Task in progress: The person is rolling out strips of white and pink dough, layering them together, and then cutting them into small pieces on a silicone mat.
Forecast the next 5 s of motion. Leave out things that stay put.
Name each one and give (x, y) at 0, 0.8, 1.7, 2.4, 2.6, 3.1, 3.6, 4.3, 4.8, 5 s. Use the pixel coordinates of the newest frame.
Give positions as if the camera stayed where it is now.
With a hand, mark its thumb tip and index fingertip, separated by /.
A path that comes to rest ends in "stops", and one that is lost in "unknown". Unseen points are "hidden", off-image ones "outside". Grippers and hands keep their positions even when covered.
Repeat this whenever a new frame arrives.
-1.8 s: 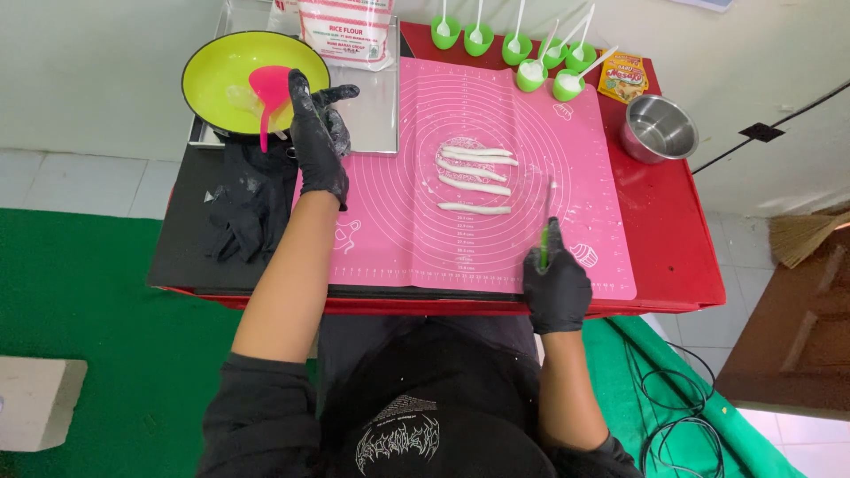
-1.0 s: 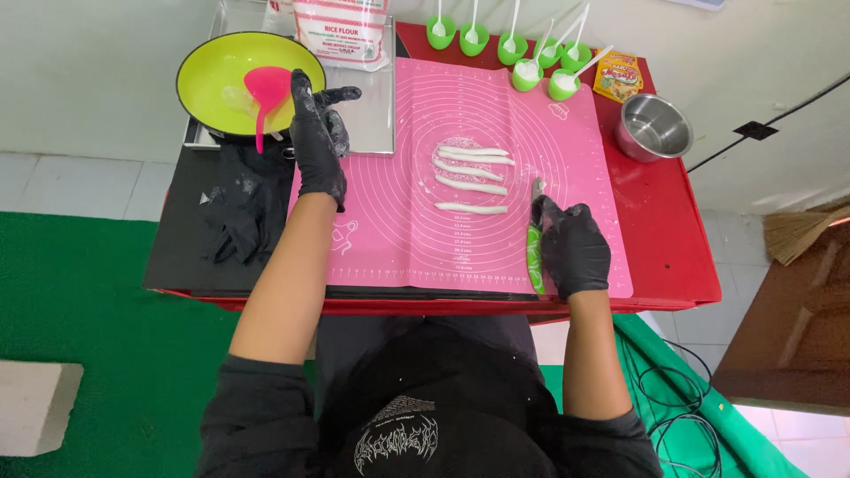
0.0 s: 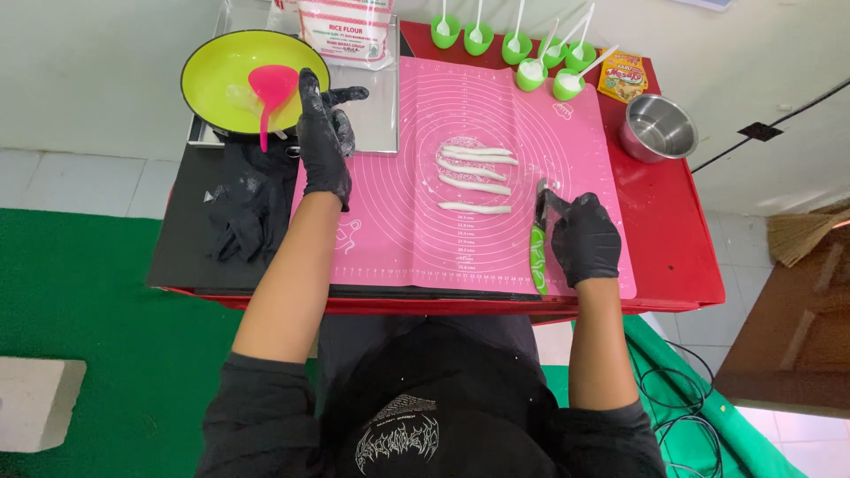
green-handled knife: (538, 234) (544, 234) (524, 201) stops
right hand: (562, 213)/(566, 206) (533, 249)/(554, 227) (520, 215)/(534, 188) (512, 214)/(529, 186) (510, 215)/(529, 187) (513, 212)/(528, 183) stops

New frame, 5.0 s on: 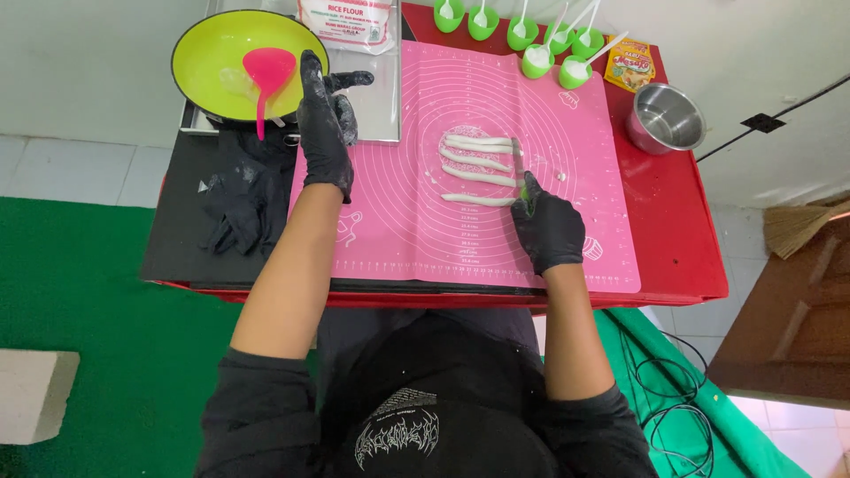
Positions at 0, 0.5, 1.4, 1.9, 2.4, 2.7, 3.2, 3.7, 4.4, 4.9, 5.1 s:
green-handled knife: (522, 190) (519, 187) (524, 189) (548, 204) (538, 218) (538, 218) (538, 218) (538, 217) (571, 206) (564, 201) (563, 201)
left hand: (305, 61)/(358, 75) (309, 64)/(358, 73) (306, 61)/(337, 70) (307, 61)/(352, 74) (309, 61)/(363, 77) (308, 62)/(329, 75) (310, 63)/(350, 74) (309, 61)/(356, 73) (311, 63)/(366, 77) (310, 65)/(357, 77) (310, 63)/(364, 81)
right hand: (516, 200)/(527, 174) (516, 202)/(526, 175) (511, 205)/(531, 174) (543, 218)/(556, 190) (558, 198)/(549, 176) (535, 187)/(535, 158) (543, 176)/(549, 155) (532, 237)/(552, 211) (588, 228)/(584, 199) (584, 217)/(576, 191) (583, 216)/(573, 190)

